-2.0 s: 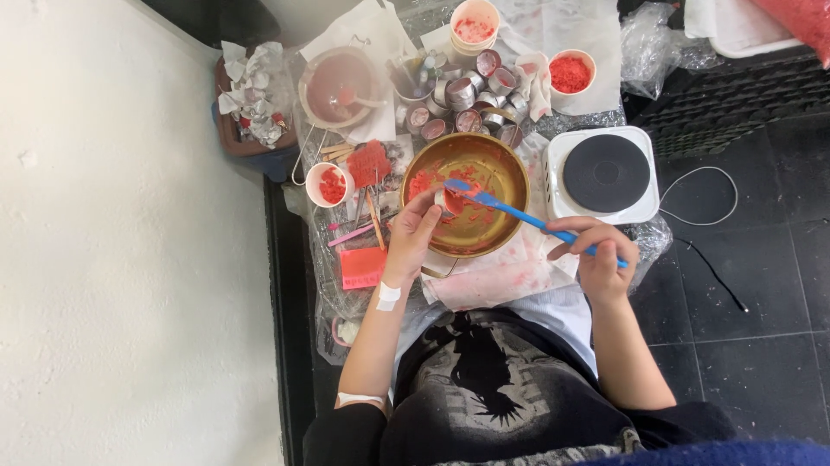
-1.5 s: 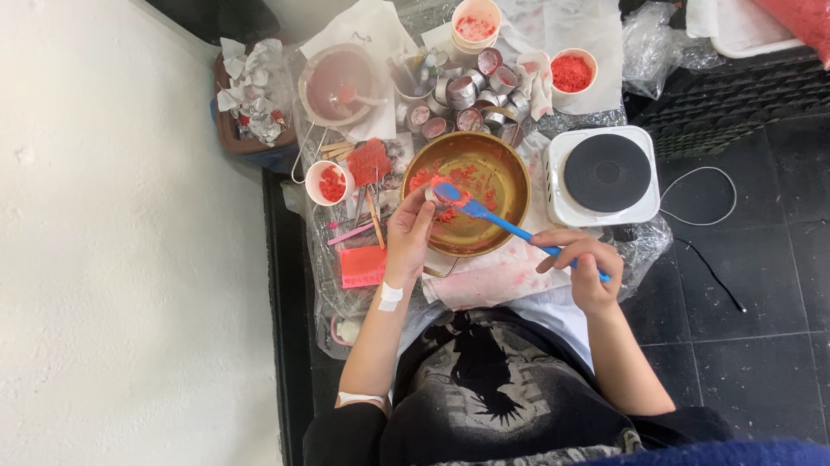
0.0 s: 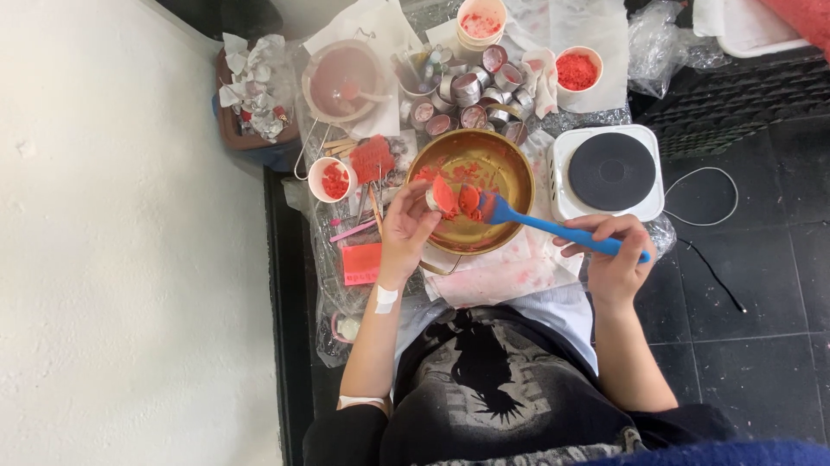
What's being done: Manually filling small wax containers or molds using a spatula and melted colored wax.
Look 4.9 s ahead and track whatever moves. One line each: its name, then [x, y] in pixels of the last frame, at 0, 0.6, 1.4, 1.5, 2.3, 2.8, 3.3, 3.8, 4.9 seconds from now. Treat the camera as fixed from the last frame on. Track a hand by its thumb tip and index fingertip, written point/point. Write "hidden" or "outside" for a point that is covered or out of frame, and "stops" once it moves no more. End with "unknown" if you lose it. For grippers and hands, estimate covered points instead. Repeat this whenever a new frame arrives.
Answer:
blue silicone spatula: [558, 230] [566, 223] [570, 229] [571, 229] [573, 227] [574, 237] [577, 241] [584, 212] [563, 238]
small metal tin with red wax: [441, 198] [455, 207] [462, 209] [462, 209] [448, 207] [452, 211] [462, 215] [447, 208] [449, 205]
left hand: [438, 216]/[424, 181] [454, 229]/[440, 187] [457, 227]/[451, 196] [456, 227]/[451, 196] [440, 223]/[441, 191] [447, 231]/[444, 196] [456, 232]/[456, 202] [440, 222]/[440, 193] [443, 220]/[443, 190]
right hand: [645, 233]/[601, 234] [663, 220]/[611, 228] [670, 219]/[612, 232] [672, 218]/[614, 232] [680, 221]/[618, 233] [678, 233]/[615, 242] [682, 238]/[618, 245] [683, 222]/[633, 228] [668, 273]/[611, 268]

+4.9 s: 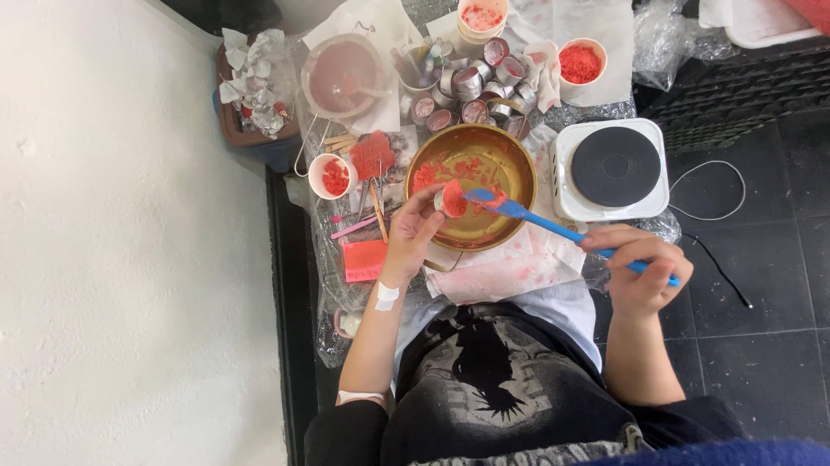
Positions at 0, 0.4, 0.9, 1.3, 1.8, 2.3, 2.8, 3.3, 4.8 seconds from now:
blue silicone spatula: [565, 233] [551, 246] [545, 230] [564, 238] [551, 234] [494, 202] [472, 198] [474, 213] [474, 213]
small metal tin with red wax: [450, 199] [446, 195] [449, 197] [442, 193] [437, 188] [438, 200] [374, 201] [337, 215] [448, 197]
wooden craft stick: [379, 212] [379, 212] [379, 212] [379, 212] [379, 212] [379, 212] [379, 212] [379, 212] [465, 177]
left hand: [443, 215]/[444, 185] [444, 215]/[436, 185] [447, 218]/[438, 185] [445, 215]/[430, 183] [443, 211]/[423, 180] [433, 218]/[425, 184] [355, 208]/[366, 188] [319, 225]/[333, 205] [425, 186]/[449, 180]
right hand: [672, 268]/[614, 263] [646, 284]/[591, 274] [633, 272]/[584, 259] [660, 275]/[603, 263] [648, 270]/[591, 259] [509, 246]/[507, 234] [466, 222]/[469, 211] [378, 212]/[375, 209] [468, 182]/[458, 177]

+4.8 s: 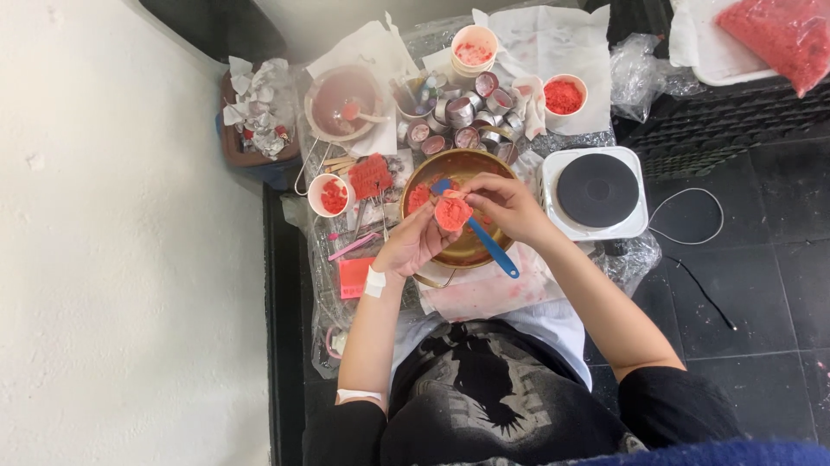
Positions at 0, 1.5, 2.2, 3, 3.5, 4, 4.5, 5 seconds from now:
small metal tin with red wax: [451, 214] [446, 194] [444, 197] stops
left hand: [429, 203]/[451, 198] [443, 208]/[418, 197] [432, 207]/[425, 182] [428, 207]/[421, 191] stops

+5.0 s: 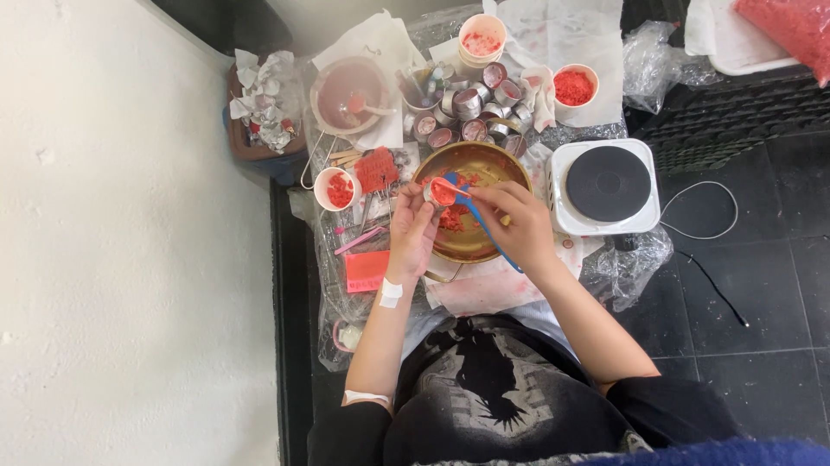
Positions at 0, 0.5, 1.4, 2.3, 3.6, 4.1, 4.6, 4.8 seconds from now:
small metal tin with red wax: [440, 193] [432, 196] [429, 204] [438, 211] [436, 212] [436, 212] [435, 213] [422, 214]
wooden craft stick: [463, 193] [467, 200] [483, 205] [464, 222] [460, 208] [462, 216] [470, 223] [496, 207]
left hand: [430, 206]/[420, 189] [433, 211]/[410, 194] [438, 218]/[413, 226] [422, 223]/[418, 205] [433, 228]/[410, 213] [426, 226]/[417, 208] [423, 224]/[417, 207] [410, 218]/[420, 200]
right hand: [476, 204]/[472, 189] [481, 212]/[478, 199] [496, 226]/[492, 214] [487, 227]/[482, 216] [481, 222]/[478, 208] [485, 228]/[480, 218] [492, 232]/[491, 221] [512, 221]/[513, 211]

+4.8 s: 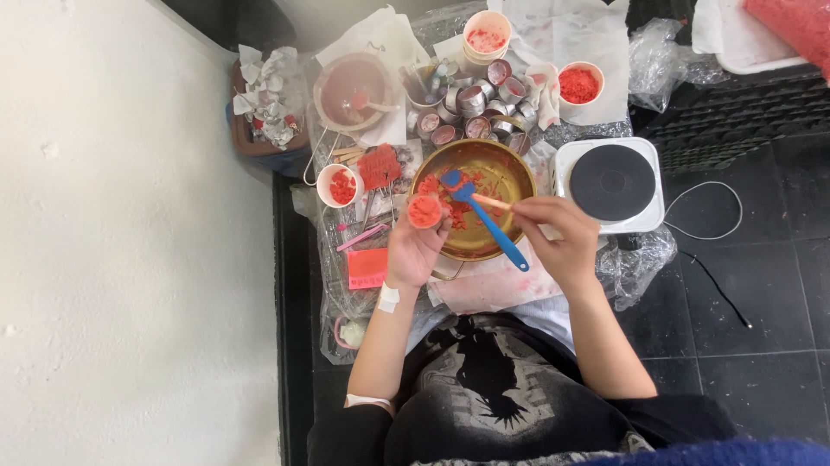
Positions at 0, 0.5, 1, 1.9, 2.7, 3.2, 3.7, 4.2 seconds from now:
small metal tin with red wax: [424, 211] [420, 221] [431, 217] [455, 210] [443, 209] [453, 209] [446, 208] [454, 204]
wooden craft stick: [499, 205] [475, 191] [470, 195] [464, 197] [486, 189] [518, 200] [516, 206] [546, 167]
left hand: [412, 215]/[422, 197] [399, 208]/[419, 200] [420, 230]/[410, 203] [451, 229]/[439, 203] [449, 229]/[419, 205] [461, 225]/[424, 212] [455, 220]/[428, 219] [460, 222]/[433, 202]
right hand: [515, 218]/[516, 208] [497, 203]/[492, 187] [489, 206]/[486, 195] [483, 212]/[483, 202] [500, 204]/[501, 195] [500, 216]/[489, 225] [499, 225]/[488, 235] [510, 197]/[504, 190]

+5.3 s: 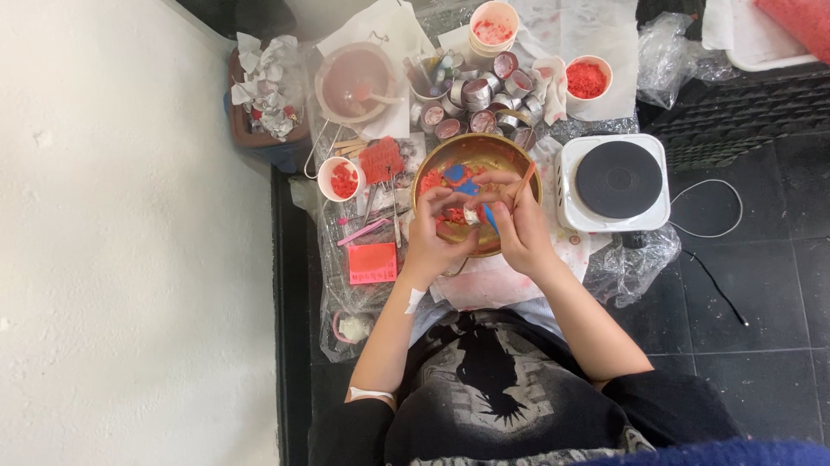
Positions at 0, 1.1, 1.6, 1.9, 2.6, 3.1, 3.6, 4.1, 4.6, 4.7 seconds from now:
small metal tin with red wax: [472, 212] [449, 208] [440, 212] [397, 173] [416, 139] stops
wooden craft stick: [524, 183] [501, 168] [498, 176] [487, 179] [470, 191] [489, 175] [500, 159] [410, 220] [402, 232] [402, 232]
empty small metal tin: [447, 129] [447, 129] [447, 129] [447, 129] [447, 129] [437, 127] [403, 163] [357, 227] [375, 211] [380, 211]
left hand: [477, 231]/[448, 192] [459, 222]/[427, 187] [450, 225]/[435, 186] [412, 182]/[388, 144] [423, 155]/[408, 112] [428, 141]/[430, 133] [415, 175]/[392, 158] [374, 234]/[337, 213] [388, 222]/[362, 206] [392, 222]/[367, 204]
right hand: [498, 201]/[499, 203] [476, 206]/[504, 206] [472, 208]/[493, 212] [483, 210]/[486, 200] [485, 209]/[482, 208] [495, 197]/[483, 194] [497, 190]/[489, 178] [405, 225]/[409, 191] [505, 251]/[495, 221] [508, 235]/[497, 214]

